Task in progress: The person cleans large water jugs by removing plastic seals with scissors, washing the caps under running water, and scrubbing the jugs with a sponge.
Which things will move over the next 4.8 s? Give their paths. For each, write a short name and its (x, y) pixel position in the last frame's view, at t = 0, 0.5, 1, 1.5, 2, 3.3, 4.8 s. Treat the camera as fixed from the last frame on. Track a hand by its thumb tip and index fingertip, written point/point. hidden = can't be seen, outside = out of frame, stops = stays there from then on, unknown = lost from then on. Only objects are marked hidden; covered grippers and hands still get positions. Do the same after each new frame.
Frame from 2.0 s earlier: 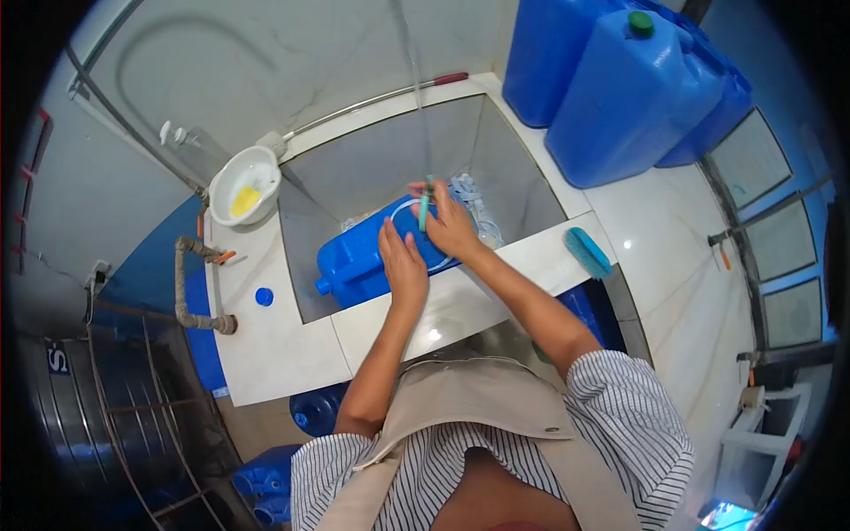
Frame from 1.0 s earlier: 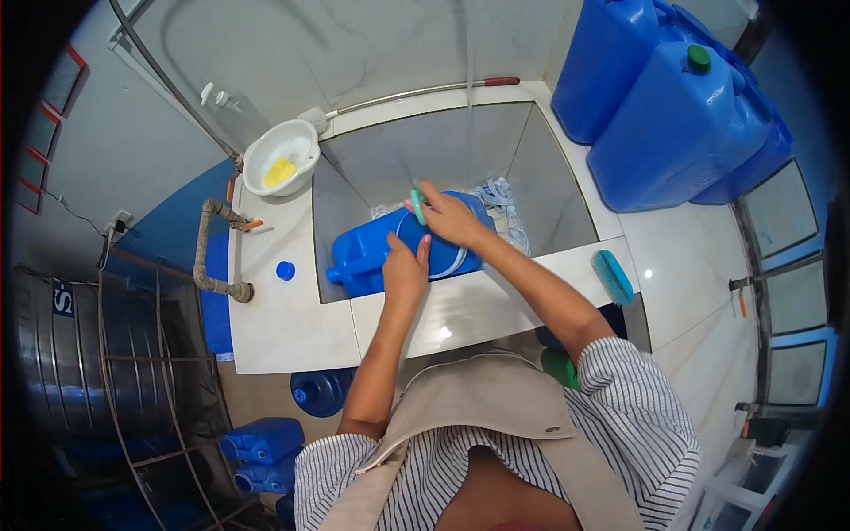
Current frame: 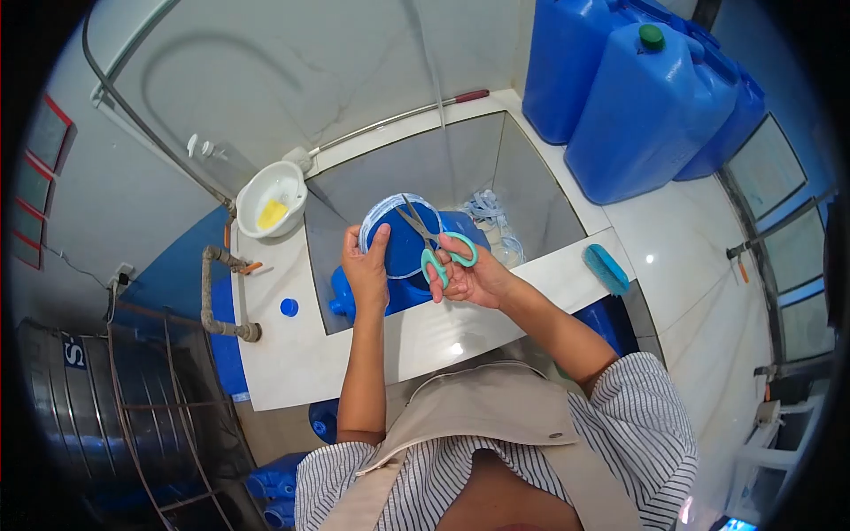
large round blue lid: (402, 236) (403, 250) (404, 224) (339, 168) (447, 205) (481, 234) (511, 175)
teal-handled scissors: (433, 242) (404, 218) (431, 147) (526, 166) (525, 231) (515, 207) (526, 241)
clear printed plastic seal ring: (385, 208) (383, 220) (382, 215) (493, 189) hidden hidden hidden
left hand: (384, 226)/(374, 230) (392, 231)/(382, 229) (388, 226)/(375, 218) (341, 194)/(322, 181) (420, 180)/(428, 180) (474, 183)/(478, 194) (473, 183)/(491, 162)
right hand: (440, 235)/(435, 274) (421, 222)/(416, 201) (433, 163)/(441, 152) (528, 178)/(536, 170) (524, 234)/(519, 207) (514, 221)/(515, 203) (539, 262)/(537, 248)

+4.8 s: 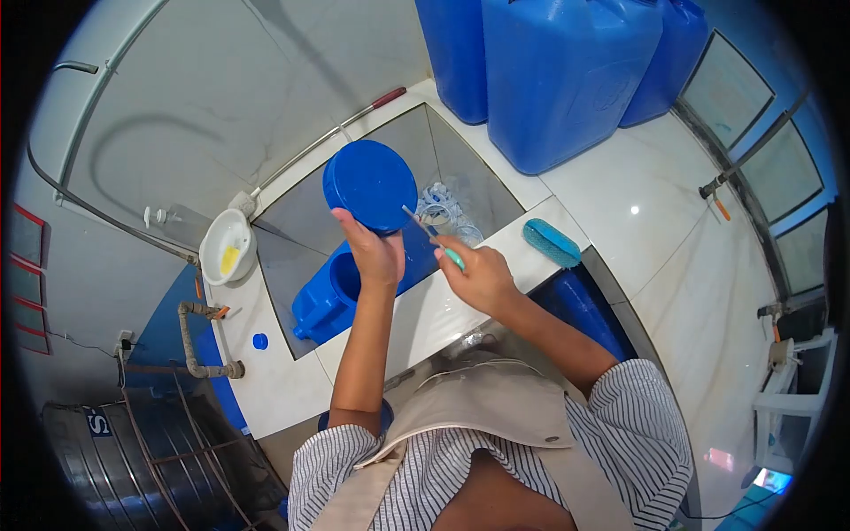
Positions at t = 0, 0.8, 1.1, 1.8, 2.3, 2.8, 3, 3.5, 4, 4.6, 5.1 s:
blue wide-mouth water jug: (335, 289) (335, 289) (335, 289) (335, 289) (335, 289) (335, 289) (335, 289) (335, 289) (335, 289) (346, 293) (357, 235)
large round blue lid: (371, 187) (275, 256) (244, 324) (272, 261) (261, 254) (270, 286) (253, 311) stops
small blue cap: (259, 341) (259, 341) (259, 341) (259, 341) (259, 341) (259, 341) (259, 341) (259, 341) (261, 335) (245, 313) (245, 313)
teal-handled scissors: (437, 239) (435, 224) (504, 259) stops
yellow sponge: (230, 260) (230, 260) (223, 264) (253, 260) (281, 259) (256, 253) (279, 243) (253, 312) (246, 314) (332, 274) (361, 149)
left hand: (332, 209)/(365, 176) (240, 272)/(258, 250) (216, 338)/(228, 316) (231, 283)/(242, 262) (233, 264)/(250, 244) (226, 287)/(250, 266) (222, 313)/(237, 302) (257, 345)/(232, 344) (255, 339)/(224, 335) (329, 317)/(318, 307) (327, 241)/(316, 242)
right hand: (435, 263)/(433, 248) (406, 253)/(415, 228) (221, 272)/(215, 265) (237, 282)/(229, 267) (261, 263)/(256, 249) (239, 266)/(243, 260) (256, 252)/(268, 252) (233, 312)/(239, 310) (230, 324)/(232, 317) (318, 282)/(321, 277) (342, 162)/(348, 159)

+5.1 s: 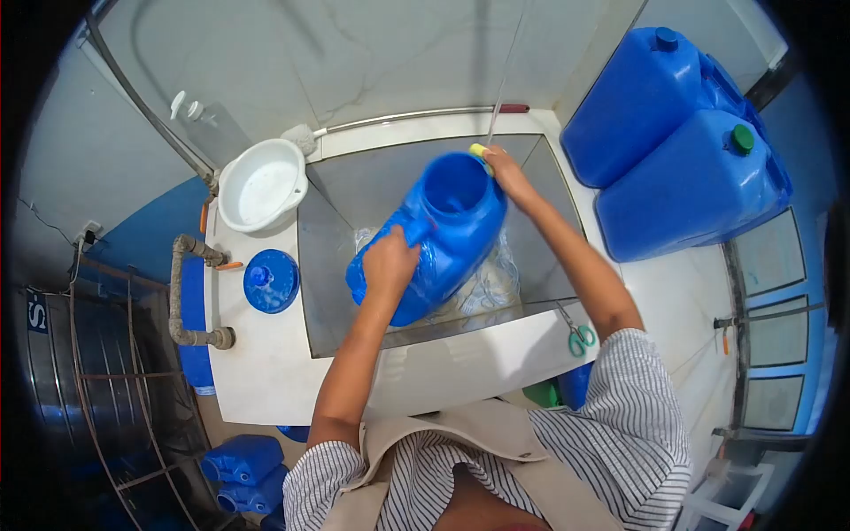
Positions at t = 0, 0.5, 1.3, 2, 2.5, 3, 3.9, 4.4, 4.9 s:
blue wide-mouth water jug: (432, 242) (429, 227) (392, 258) (395, 258) (394, 255) (422, 249) (421, 245) (415, 249) (414, 248)
yellow sponge: (479, 154) (426, 211) (379, 235) (453, 267) (446, 241) (454, 209) (440, 170) (478, 209) (470, 216)
left hand: (418, 245)/(400, 239) (415, 212)/(397, 228) (334, 249)/(332, 269) (335, 250)/(331, 269) (338, 250)/(341, 268) (384, 229)/(373, 222) (404, 227)/(388, 190) (377, 216)/(355, 196) (371, 207)/(348, 199)
right hand: (474, 166)/(475, 163) (431, 250)/(420, 229) (396, 241)/(390, 234) (440, 266)/(455, 252) (437, 243)/(444, 231) (449, 211)/(444, 212) (441, 175)/(438, 168) (461, 211)/(457, 210) (454, 212)/(453, 214)

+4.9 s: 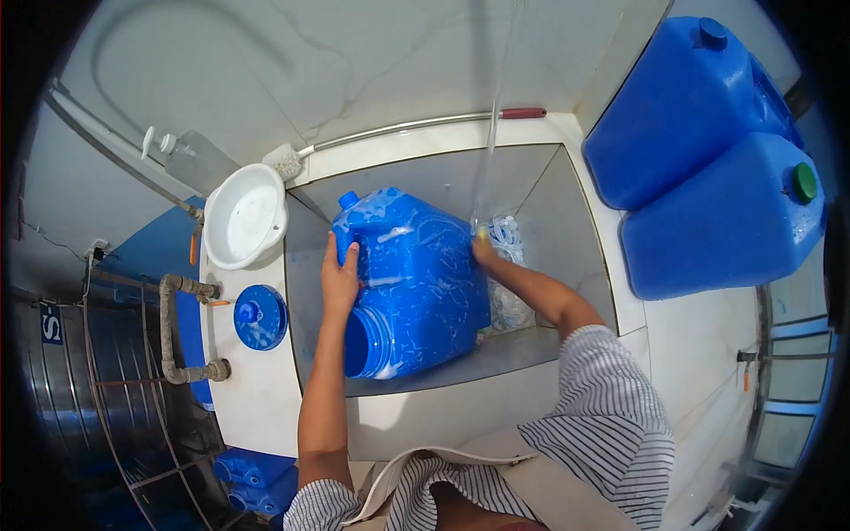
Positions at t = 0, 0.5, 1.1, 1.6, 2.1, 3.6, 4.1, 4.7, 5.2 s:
blue wide-mouth water jug: (409, 284) (433, 277) (462, 262) (475, 284) (417, 420) (409, 402) (408, 387) (264, 361) (263, 360)
teal-handled scissors: (585, 383) (585, 383) (585, 383) (585, 383) (585, 383) (585, 383) (585, 383) (591, 354) (519, 339)
yellow sponge: (481, 234) (411, 262) (515, 165) (517, 201) hidden hidden (549, 410) stops
left hand: (355, 244)/(333, 232) (394, 220)/(365, 201) (444, 249)/(413, 242) (446, 277)/(430, 263) (425, 463)/(422, 462) (414, 428)/(414, 417) (355, 399)/(344, 385) (158, 407)/(152, 403) (159, 407)/(153, 403)
right hand: (463, 230)/(462, 231) (418, 279)/(410, 261) (514, 174)/(500, 172) (530, 231)/(524, 218) (469, 361)/(466, 353) (469, 385)/(463, 378) (553, 420)/(554, 411) (597, 393)/(606, 368) (550, 377)/(547, 344)

